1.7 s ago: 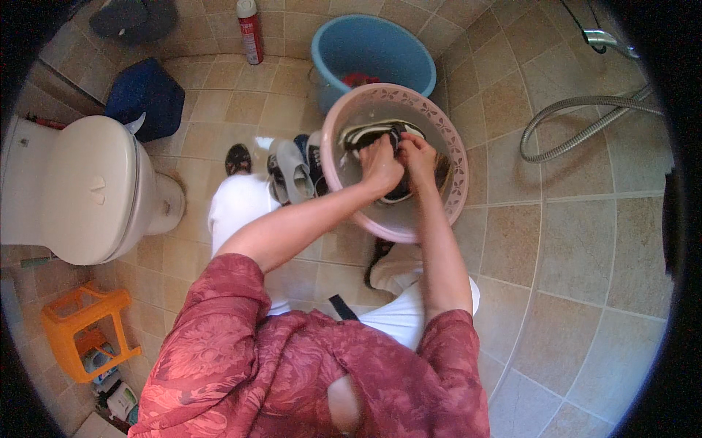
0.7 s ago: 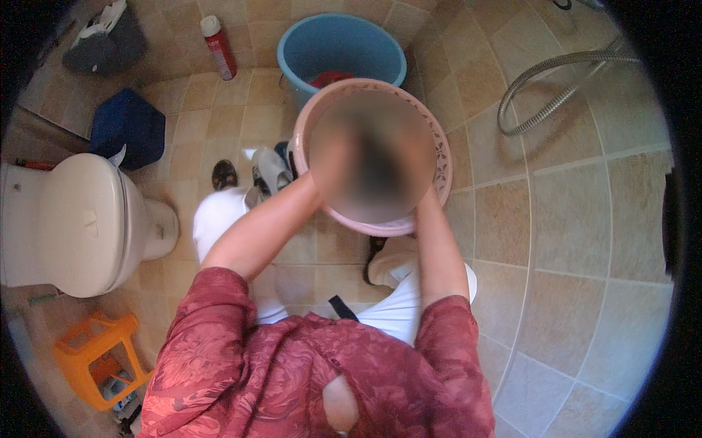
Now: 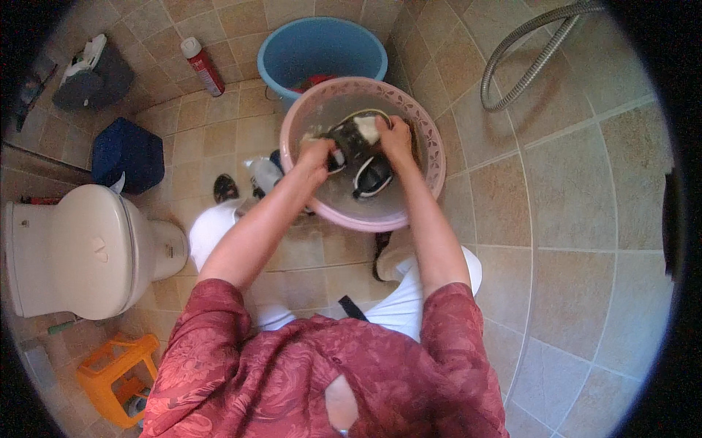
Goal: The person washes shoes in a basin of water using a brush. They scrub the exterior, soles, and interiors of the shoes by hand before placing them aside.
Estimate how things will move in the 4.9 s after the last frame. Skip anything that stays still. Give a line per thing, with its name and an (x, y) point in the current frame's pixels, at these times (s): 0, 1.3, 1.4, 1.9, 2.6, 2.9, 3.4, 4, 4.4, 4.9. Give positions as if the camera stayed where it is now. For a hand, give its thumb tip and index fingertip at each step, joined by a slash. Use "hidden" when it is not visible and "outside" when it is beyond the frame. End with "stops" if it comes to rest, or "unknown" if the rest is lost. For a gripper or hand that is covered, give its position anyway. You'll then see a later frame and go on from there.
black and cream sneaker: (354, 135) (363, 137) (366, 131) (356, 130) (351, 126) (336, 127) (333, 127) (328, 120) (323, 116) (324, 122)
yellow scrub brush: hidden hidden hidden (411, 132) (384, 121) (369, 122) (358, 123) (342, 124) (352, 135) (354, 137)
left hand: (335, 143)/(335, 139) (336, 116)/(345, 121) (334, 116)/(345, 119) (341, 121)/(343, 120) (324, 109)/(351, 109) (321, 113)/(345, 114) (322, 105)/(332, 109) (311, 107)/(338, 110) (301, 101)/(322, 99) (303, 101)/(319, 102)
right hand: (377, 119)/(384, 120) (396, 152)/(413, 138) (402, 147)/(413, 136) (409, 142)/(429, 132) (371, 125)/(387, 115) (365, 131)/(379, 116) (382, 140)/(396, 129) (339, 117)/(356, 100) (344, 131)/(365, 114) (360, 135)/(379, 126)

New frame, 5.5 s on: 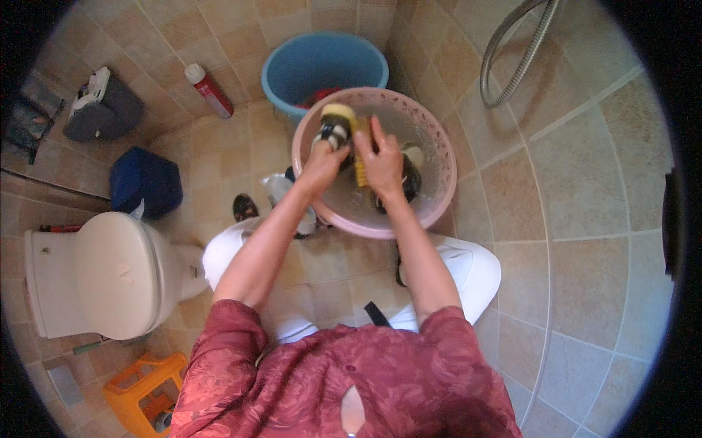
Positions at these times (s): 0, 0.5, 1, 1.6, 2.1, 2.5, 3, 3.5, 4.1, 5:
black and cream sneaker: (336, 128) (319, 122) (315, 121) (322, 122) (330, 128) (327, 129) (342, 132) (326, 130) (341, 134) (356, 163)
yellow scrub brush: (362, 151) (350, 143) (337, 134) (337, 143) (370, 129) (361, 132) (365, 123) (364, 134) (352, 120) (384, 146)
left hand: (348, 149)/(348, 147) (327, 126)/(324, 120) (308, 116)/(319, 112) (298, 112)/(315, 105) (323, 124)/(326, 124) (339, 135)/(340, 135) (346, 141)/(347, 142) (323, 122)/(327, 123) (349, 142)/(353, 137) (360, 186)/(362, 174)
right hand: (354, 137)/(371, 118) (360, 150)/(376, 139) (342, 134)/(370, 118) (345, 136)/(375, 123) (359, 132)/(380, 118) (357, 121)/(372, 111) (355, 117)/(373, 101) (358, 134)/(378, 122) (343, 123)/(363, 101) (374, 130)/(378, 137)

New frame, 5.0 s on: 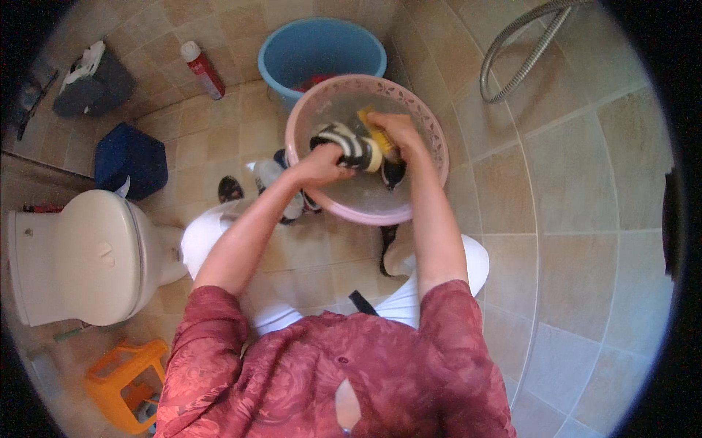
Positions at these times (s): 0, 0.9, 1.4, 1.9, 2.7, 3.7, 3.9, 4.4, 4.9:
black and cream sneaker: (349, 148) (337, 153) (334, 158) (339, 157) (332, 157) (343, 138) (347, 136) (341, 146) (345, 135)
yellow scrub brush: (377, 132) (362, 131) (342, 129) (343, 116) (335, 120) (383, 119) (383, 119) (372, 117) (366, 116)
left hand: (352, 171)/(354, 159) (327, 135)/(330, 136) (301, 113)/(322, 118) (316, 112)/(325, 125) (334, 143)/(335, 136) (368, 143)/(347, 157) (357, 144)/(349, 148) (347, 140)/(347, 142) (350, 132)/(349, 127)
right hand: (369, 116)/(372, 124) (357, 127)/(364, 117) (342, 140)/(344, 118) (346, 120)/(350, 102) (340, 124)/(349, 105) (378, 125)/(395, 105) (376, 124)/(394, 106) (366, 126)/(383, 107) (363, 119)/(378, 105)

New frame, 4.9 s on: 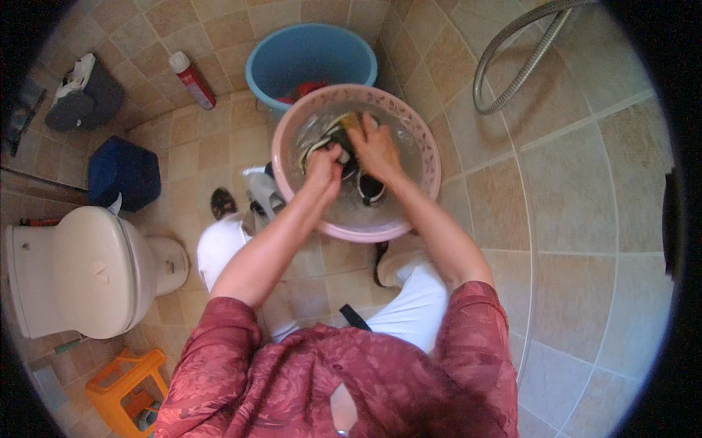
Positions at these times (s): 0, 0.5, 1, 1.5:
black and cream sneaker: (332, 148) (334, 144) (329, 131) (329, 148)
yellow scrub brush: (353, 128) (327, 140) (390, 134) (338, 136)
left hand: (337, 145)/(336, 139) (325, 142)/(333, 140) (332, 126)/(334, 128) (301, 115)/(332, 123)
right hand: (350, 131)/(365, 116) (336, 140)/(349, 121) (384, 140)/(391, 118) (339, 126)/(351, 109)

